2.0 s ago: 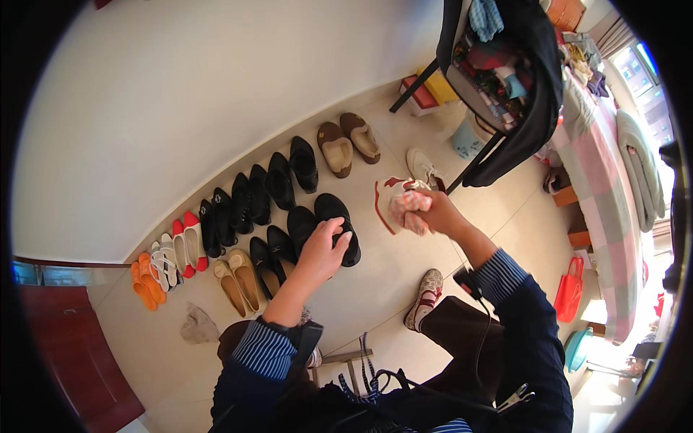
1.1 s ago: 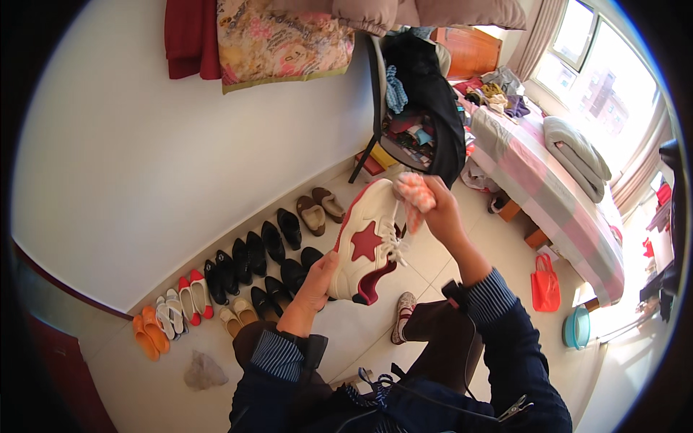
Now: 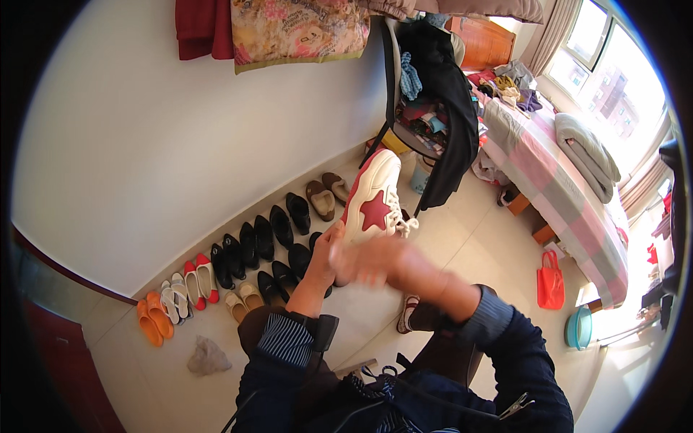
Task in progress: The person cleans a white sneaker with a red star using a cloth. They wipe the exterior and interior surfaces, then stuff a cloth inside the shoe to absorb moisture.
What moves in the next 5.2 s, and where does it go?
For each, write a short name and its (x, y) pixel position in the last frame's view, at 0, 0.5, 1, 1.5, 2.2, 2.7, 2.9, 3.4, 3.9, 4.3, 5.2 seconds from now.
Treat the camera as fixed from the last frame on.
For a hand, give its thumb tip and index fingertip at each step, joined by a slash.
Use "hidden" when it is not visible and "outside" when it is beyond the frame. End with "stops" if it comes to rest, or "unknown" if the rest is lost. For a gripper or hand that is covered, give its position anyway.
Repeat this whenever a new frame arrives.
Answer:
white sneaker with red star: (375, 208) (369, 210) (361, 200) (338, 196) (332, 204) (332, 200) (350, 209) (342, 200) (352, 201) (373, 208) (364, 203)
pink and white striped cloth: (355, 263) (359, 298) (354, 231) (336, 237) (370, 229) (352, 267) (389, 197) (379, 239) (391, 226) (396, 229) (372, 252)
left hand: (340, 221)/(353, 222) (334, 220)/(348, 219) (330, 219)/(345, 219) (315, 216)/(334, 210) (301, 215)/(334, 205) (315, 215)/(348, 208) (330, 219)/(361, 211) (307, 207)/(334, 195) (323, 210)/(349, 204) (327, 214)/(334, 211) (358, 223)/(371, 219)
right hand: (367, 265)/(347, 255) (365, 304)/(349, 303) (358, 253)/(343, 238) (349, 253)/(334, 241) (368, 232)/(374, 215) (345, 278)/(352, 268) (382, 199)/(389, 183) (377, 245)/(375, 233) (374, 235)/(379, 213) (390, 228)/(397, 220) (369, 245)/(378, 232)

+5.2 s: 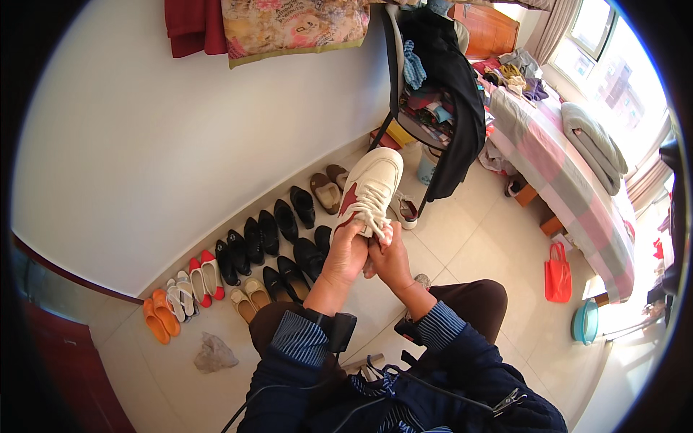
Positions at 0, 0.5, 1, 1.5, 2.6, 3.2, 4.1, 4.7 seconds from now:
white sneaker with red star: (368, 197) (348, 209) (345, 223) (350, 221) (343, 223) (335, 229) (331, 220) (337, 210)
pink and white striped cloth: (378, 247) (398, 193) (373, 192) (383, 184) (387, 198) (348, 211) (375, 177) (400, 176)
left hand: (362, 218)/(376, 213) (338, 211)/(348, 200) (351, 218)/(364, 215) (343, 211)/(364, 212) (339, 215)/(356, 214) (353, 228)/(360, 220) (356, 233)/(356, 218) (334, 220)/(338, 208)
right hand: (374, 240)/(384, 226) (392, 207)/(394, 192) (380, 198)/(378, 183) (386, 191)/(385, 173) (383, 201)/(379, 191) (359, 211)/(351, 194) (377, 181)/(372, 165) (396, 179)/(395, 161)

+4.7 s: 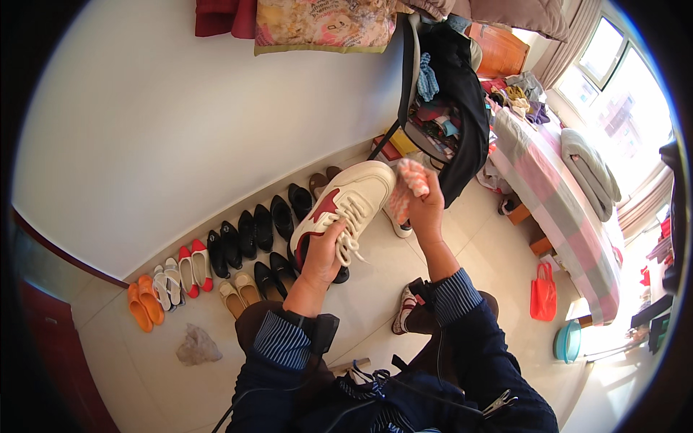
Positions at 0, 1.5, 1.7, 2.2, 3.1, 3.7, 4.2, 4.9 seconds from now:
white sneaker with red star: (344, 211) (342, 223) (340, 221) (356, 206) (342, 216) (337, 211) (323, 209) (316, 206)
pink and white striped cloth: (409, 184) (365, 207) (354, 199) (337, 219) (368, 227) (369, 223) (344, 280) (344, 254)
left hand: (341, 220)/(345, 209) (322, 215)/(336, 209) (318, 213)/(334, 206) (312, 208)/(340, 202) (311, 211)/(332, 204) (301, 209)/(325, 203) (297, 211)/(312, 201) (294, 214)/(306, 204)
right hand: (405, 186)/(406, 168) (371, 210)/(367, 196) (362, 205)/(356, 191) (348, 218)/(340, 201) (362, 229)/(367, 211) (359, 233)/(367, 215) (344, 278)/(347, 264) (341, 265)/(353, 245)

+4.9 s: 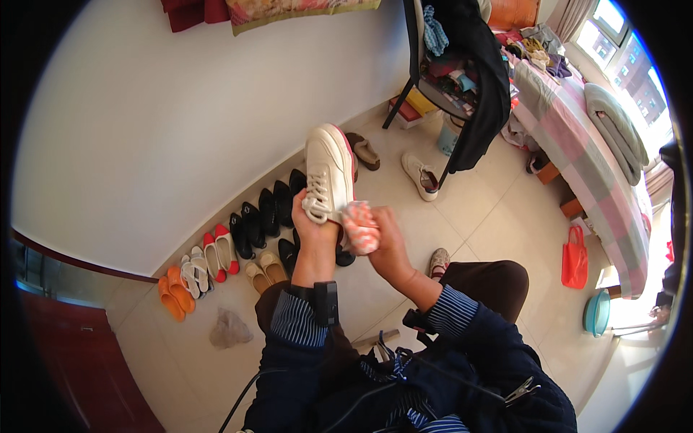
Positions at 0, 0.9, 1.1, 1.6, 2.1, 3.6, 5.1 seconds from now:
white sneaker with red star: (327, 179) (357, 190) (352, 187) (348, 189) (346, 187) (315, 198) (331, 183)
pink and white striped cloth: (361, 227) (394, 142) (397, 165) (387, 142) (395, 140) (343, 163) (380, 144)
left hand: (305, 189)/(316, 178) (331, 185)/(345, 174) (328, 183)/(339, 171) (332, 184)/(341, 174) (334, 181)/(343, 175) (351, 189)/(343, 178) (321, 183)/(329, 172)
right hand: (359, 238)/(369, 216) (397, 161)/(402, 143) (391, 172)/(391, 157) (388, 156)/(385, 133) (392, 142)/(391, 131) (356, 166)/(348, 147) (372, 159)/(371, 133)

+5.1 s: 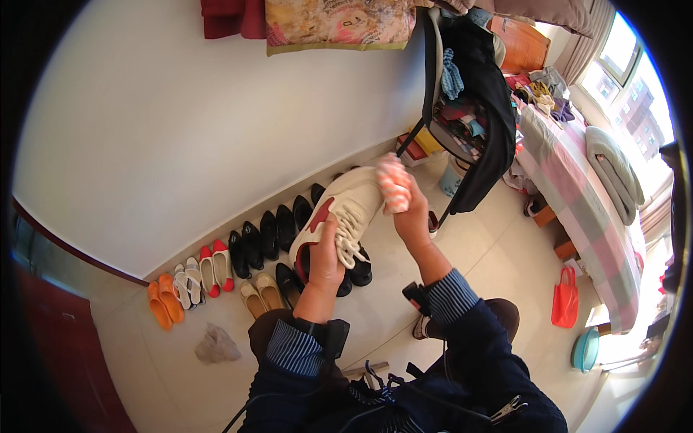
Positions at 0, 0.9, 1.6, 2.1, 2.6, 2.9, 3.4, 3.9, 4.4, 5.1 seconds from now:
white sneaker with red star: (342, 216) (357, 218) (350, 213) (345, 211) (291, 216) (290, 216) (280, 219) (279, 217) (306, 215) (280, 210)
pink and white striped cloth: (393, 184) (387, 179) (369, 263) (362, 289) (399, 276) (394, 270) (360, 272) (360, 270) (356, 262) (356, 262)
left hand: (334, 215)/(341, 205) (329, 216)/(346, 207) (326, 217)/(339, 206) (317, 212)/(334, 200) (266, 217)/(279, 205) (267, 216)/(277, 207) (256, 220)/(263, 211) (255, 219)/(267, 210) (289, 216)/(295, 203) (235, 288)/(258, 266)
right hand: (384, 197)/(385, 173) (384, 193)/(389, 172) (368, 263)/(371, 241) (368, 287)/(367, 272) (405, 272)/(399, 268) (399, 269)/(394, 264) (364, 265)/(369, 265) (361, 264)/(373, 265) (357, 255)/(360, 234) (311, 233)/(302, 216)

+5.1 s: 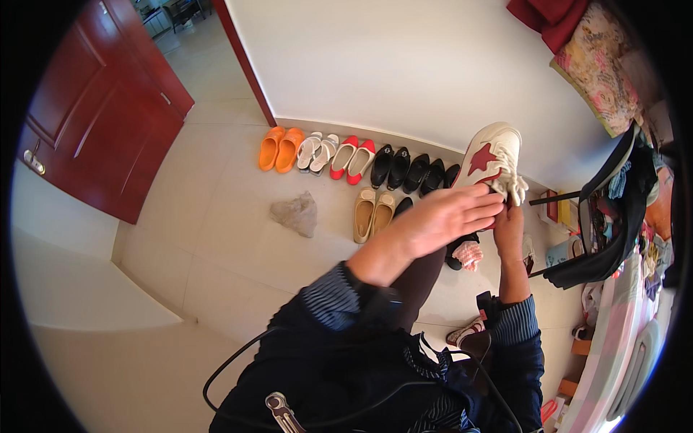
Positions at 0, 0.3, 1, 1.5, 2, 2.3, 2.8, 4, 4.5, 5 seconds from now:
white sneaker with red star: (491, 168) (482, 176) (502, 212) (498, 210) (517, 208) (519, 260) (469, 319) (497, 329) stops
grey-beige rag: (295, 213) (295, 213) (295, 213) (296, 210) (294, 167) (347, 139) (458, 249) (556, 273) (565, 273) (553, 261)
left hand: (462, 185)/(484, 186) (290, 204)/(298, 203) (308, 242)/(310, 245) (301, 233)/(303, 236) (270, 165)/(273, 165) (310, 133)/(315, 128) (433, 218)/(436, 218) (557, 228)/(560, 238) (552, 240)/(546, 236) (568, 215)/(562, 216)
right hand: (499, 201)/(499, 185) (506, 198)/(502, 187) (526, 230)/(525, 228) (524, 233)/(524, 229) (529, 240)/(525, 233) (520, 285)/(520, 275) (463, 333)/(467, 327) (562, 281)/(546, 264) (576, 279)/(564, 268) (556, 275)/(556, 268)

